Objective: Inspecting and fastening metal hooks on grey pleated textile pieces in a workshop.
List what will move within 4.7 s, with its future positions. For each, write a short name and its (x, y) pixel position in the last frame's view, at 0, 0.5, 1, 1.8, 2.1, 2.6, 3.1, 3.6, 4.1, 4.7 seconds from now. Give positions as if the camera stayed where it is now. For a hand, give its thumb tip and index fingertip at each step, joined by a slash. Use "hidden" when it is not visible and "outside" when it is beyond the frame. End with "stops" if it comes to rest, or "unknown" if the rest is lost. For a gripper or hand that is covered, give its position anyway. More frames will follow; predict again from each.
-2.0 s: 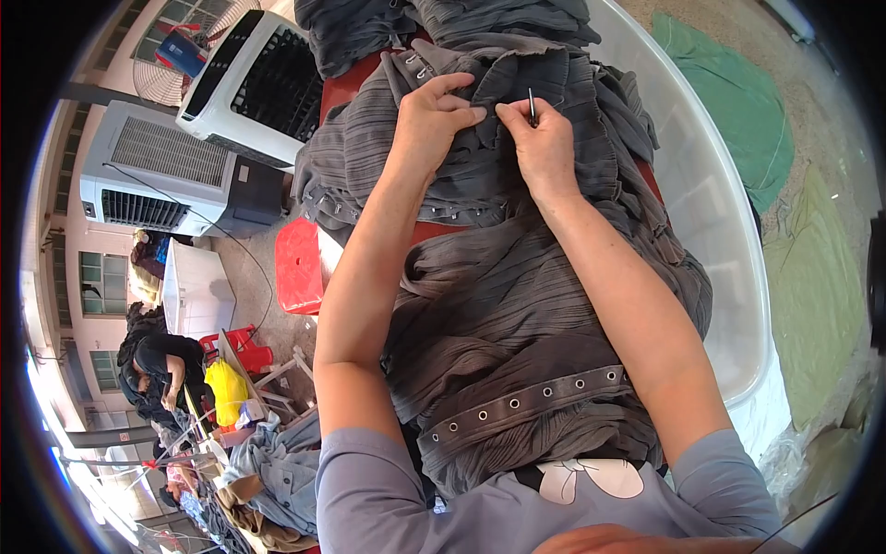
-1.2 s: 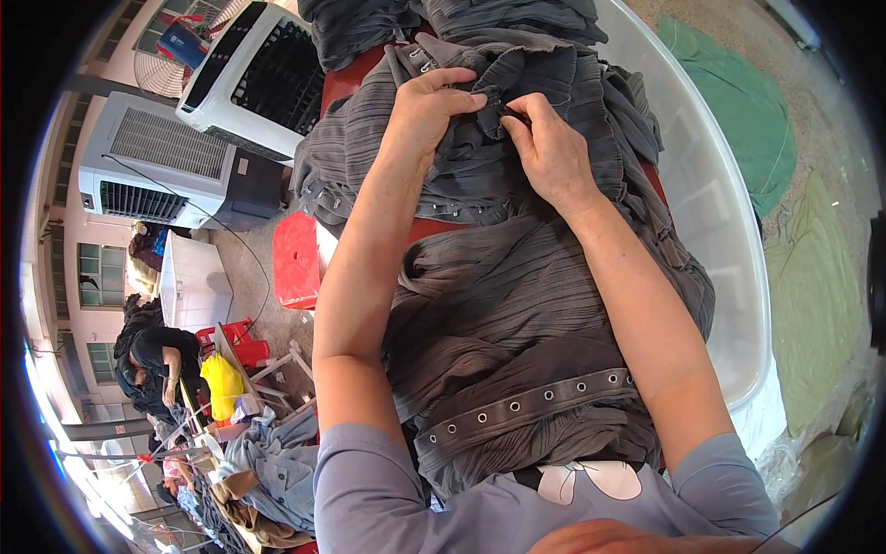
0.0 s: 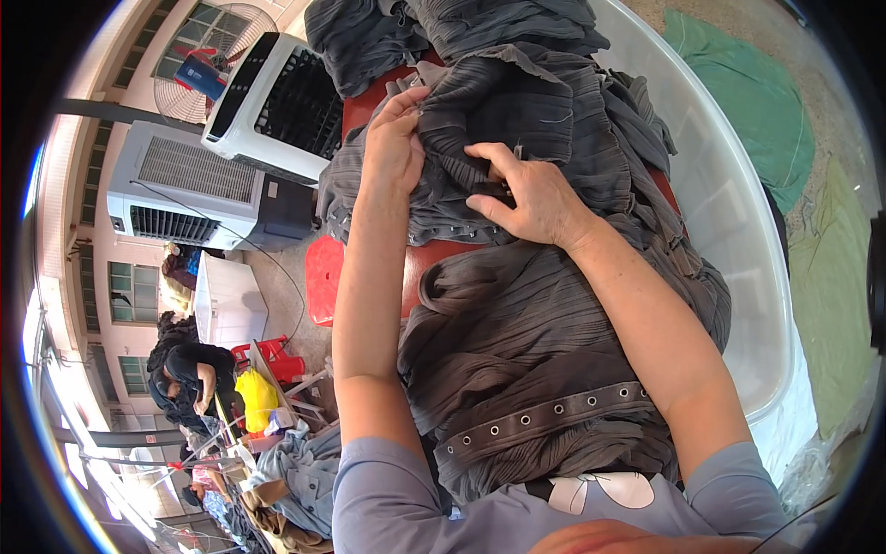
small black thread snips: (516, 155) (508, 168) (506, 169) hidden hidden (505, 170) stops
grey pleated garment with metal hooks: (485, 122) (479, 125) (472, 126) (450, 133) (451, 132) (467, 140) (471, 138) (469, 138) (468, 136) (449, 127)
left hand: (417, 109)/(424, 87) (396, 119)/(404, 100) (388, 122)/(399, 101) (373, 123)/(395, 111) (372, 122)/(395, 111) (422, 123)/(425, 112) (414, 113)/(426, 108) (398, 115)/(418, 104) (404, 114)/(420, 104) (415, 115)/(414, 115)
right hand: (478, 200)/(474, 145) (481, 212)/(463, 146) (478, 217)/(460, 157) (474, 227)/(455, 187) (472, 224)/(452, 158) (476, 219)/(460, 154) (479, 222)/(452, 151) (478, 222)/(450, 157) (481, 223)/(459, 162) (483, 183)/(497, 109)

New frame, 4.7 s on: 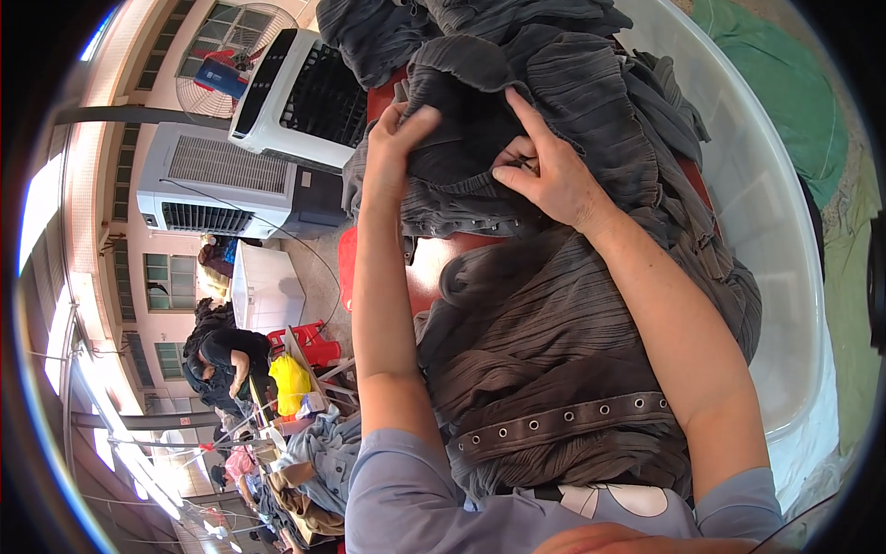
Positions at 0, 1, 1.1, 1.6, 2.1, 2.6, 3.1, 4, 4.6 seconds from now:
small black thread snips: (523, 162) (520, 154) (518, 153) (516, 158) (517, 157) (509, 159) (510, 157) (551, 136) (554, 137)
grey pleated garment with metal hooks: (464, 118) (454, 126) (454, 125) (453, 128) (453, 128) (443, 133) (444, 132) (458, 133) (464, 125)
left hand: (427, 107)/(430, 106) (398, 126)/(418, 112) (397, 124)/(417, 112) (392, 115)/(419, 113) (390, 119)/(415, 113) (372, 112)/(402, 81) (374, 117)/(405, 95) (397, 123)/(404, 137) (418, 107)/(424, 110)
right hand: (500, 176)/(513, 96) (504, 162)/(533, 100) (503, 163)/(528, 99) (498, 169)/(521, 108) (499, 168)/(520, 107) (493, 169)/(510, 99) (494, 166)/(511, 94) (530, 138)/(542, 80) (528, 134)/(536, 83)

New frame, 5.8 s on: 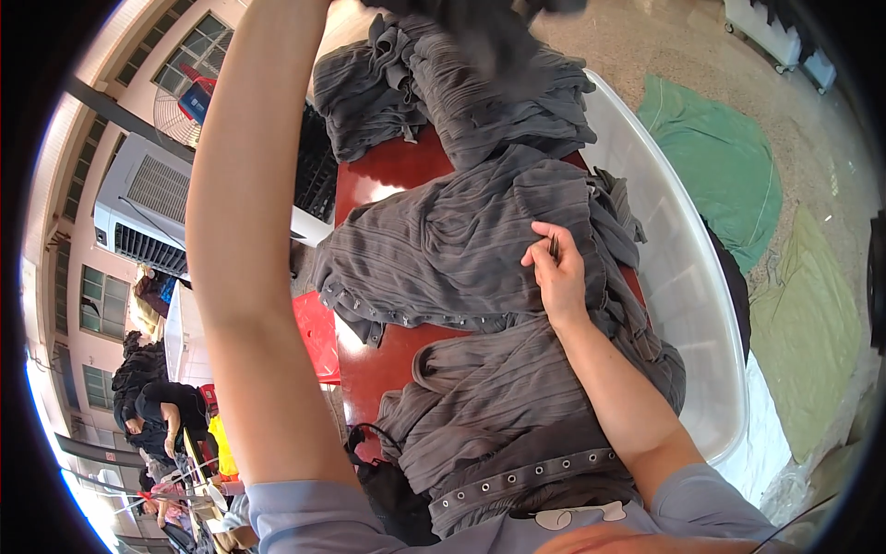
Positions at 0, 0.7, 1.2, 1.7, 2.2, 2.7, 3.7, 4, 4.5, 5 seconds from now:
small black thread snips: (552, 247) (552, 250) (554, 229) (579, 455) (609, 446) (611, 447) hidden hidden hidden hidden
grey pleated garment with metal hooks: (478, 25) (488, 59) (485, 134) hidden hidden hidden hidden hidden hidden hidden
black mesh pouch with strap and cable: (392, 499) (392, 499) (392, 499) (392, 499) (412, 514) (416, 501) outside outside outside outside
left hand: outside (413, 40)/(412, 51) (328, 177)/(310, 143) (287, 421)/(297, 404) (390, 480)/(346, 437) (407, 515)/(375, 497) outside outside outside outside
right hand: (533, 244)/(531, 227) (534, 244)/(534, 227) (534, 227)/(524, 212) (578, 446)/(553, 442) (600, 435)/(590, 429) (598, 435)/(590, 429) (645, 354)/(643, 338) (653, 335)/(651, 309) (652, 316)/(650, 286) (669, 329)/(666, 303)

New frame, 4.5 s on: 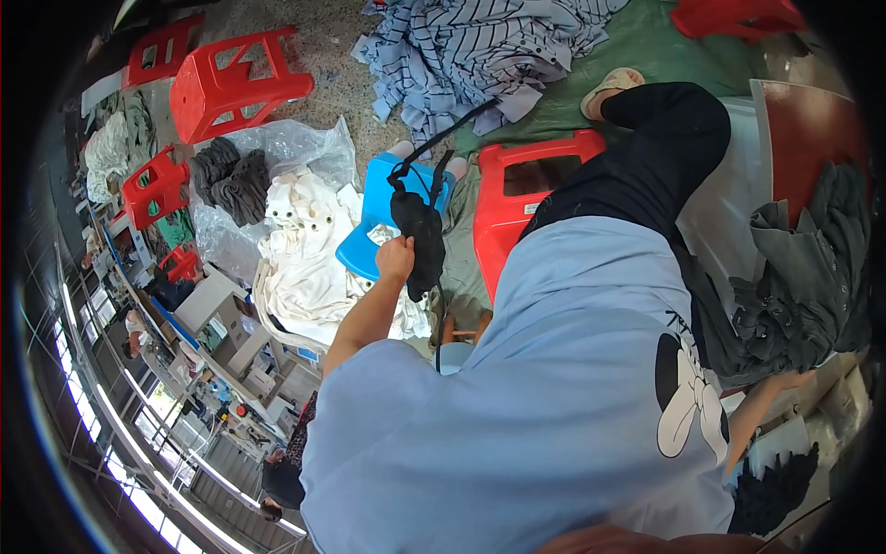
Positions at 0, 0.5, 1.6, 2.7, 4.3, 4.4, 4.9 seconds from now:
black mesh pouch with strap and cable: (419, 238) (419, 221) hidden (466, 215) (457, 224) (459, 222) (482, 253)
left hand: (412, 236)/(406, 248) (415, 225)/(411, 235) (472, 52)/(470, 33) (496, 250)/(492, 252) (443, 293)/(439, 298) (432, 288)/(427, 293) (386, 294)/(378, 303)
right hand: (806, 355)/(813, 351) (803, 372)/(806, 363) (783, 355)/(785, 349) (796, 375)/(798, 368) (785, 369)/(789, 365) (786, 369)/(788, 365) (780, 365)/(783, 360)

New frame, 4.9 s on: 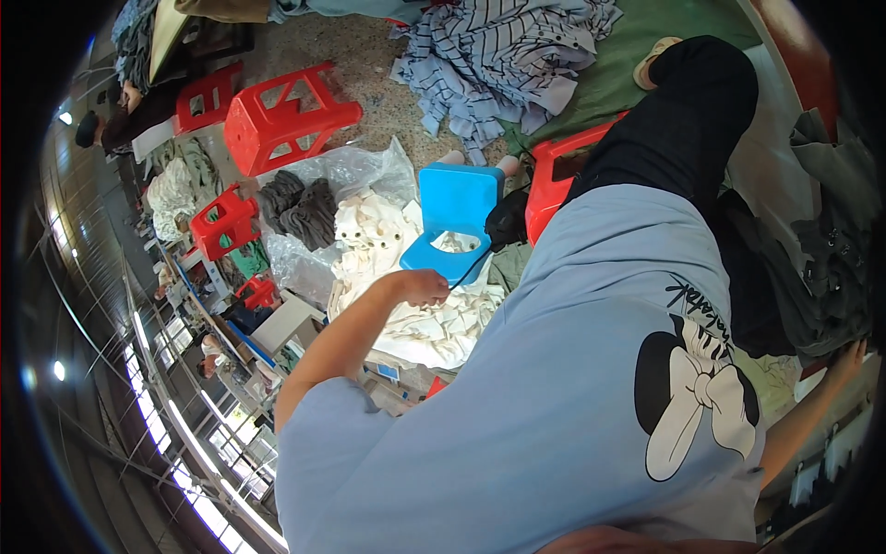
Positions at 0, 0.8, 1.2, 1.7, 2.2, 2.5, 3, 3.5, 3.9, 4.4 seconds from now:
small black thread snips: hidden hidden hidden hidden hidden hidden hidden (829, 347) (821, 356) (811, 366)
grey pleated garment with hooks and eyelets: (835, 187) (835, 187) (835, 187) (835, 187) (835, 187) (835, 187) (835, 187) (835, 187) (861, 225) (805, 211)
black mesh pouch with strap and cable: (509, 219) (455, 216) (435, 207) (444, 207) (444, 207) (444, 207) hidden hidden hidden hidden
small blue plastic chair: (454, 224) (454, 224) (454, 224) (450, 215) (472, 219) (483, 224) (511, 186) hidden hidden hidden
left hand: (448, 295)/(440, 304) (352, 293)/(351, 298) (401, 253)/(402, 251) (491, 275)/(470, 255) (522, 267)/(511, 260) (538, 267)/(530, 263) (509, 199)/(506, 198) (820, 100)/(828, 94) unknown
right hand: (857, 338)/(859, 332) (853, 345)/(857, 342) (855, 348)/(860, 344) (856, 349)/(861, 345) (855, 345)/(859, 341) (852, 344)/(859, 340) (838, 335)/(842, 331) (838, 333)/(840, 329) (841, 341)/(850, 344) (806, 364)/(819, 363)

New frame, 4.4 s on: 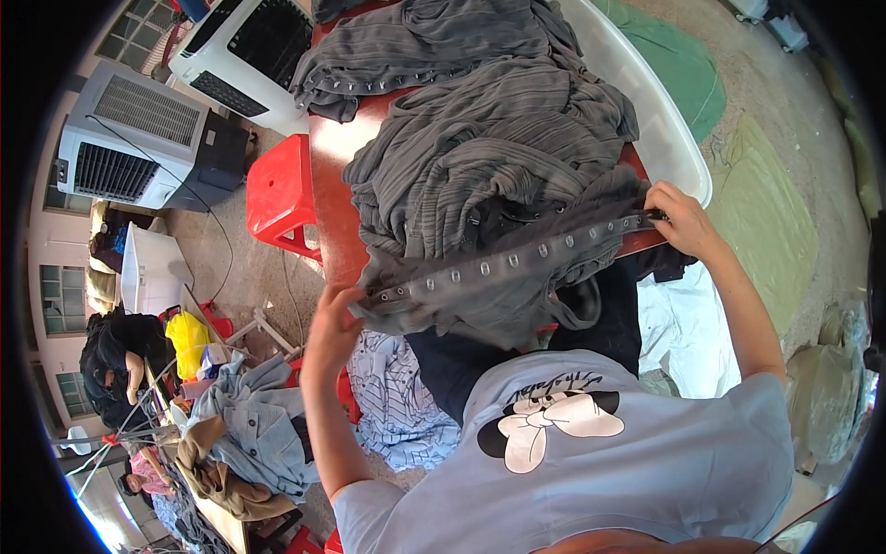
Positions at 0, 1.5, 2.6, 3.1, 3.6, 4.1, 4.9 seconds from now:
small black thread snips: (656, 215) hidden hidden hidden (690, 182) (538, 243) (461, 291)
grey pleated garment with hooks and eyelets: (505, 270) (381, 102) (446, 239) (375, 185) (509, 204) (462, 220) (434, 247)
right hand: (656, 221)/(651, 205) (810, 83)/(811, 70) (406, 169)/(386, 179) outside (680, 176)/(676, 164) (525, 243)/(500, 225) (451, 303)/(441, 276)

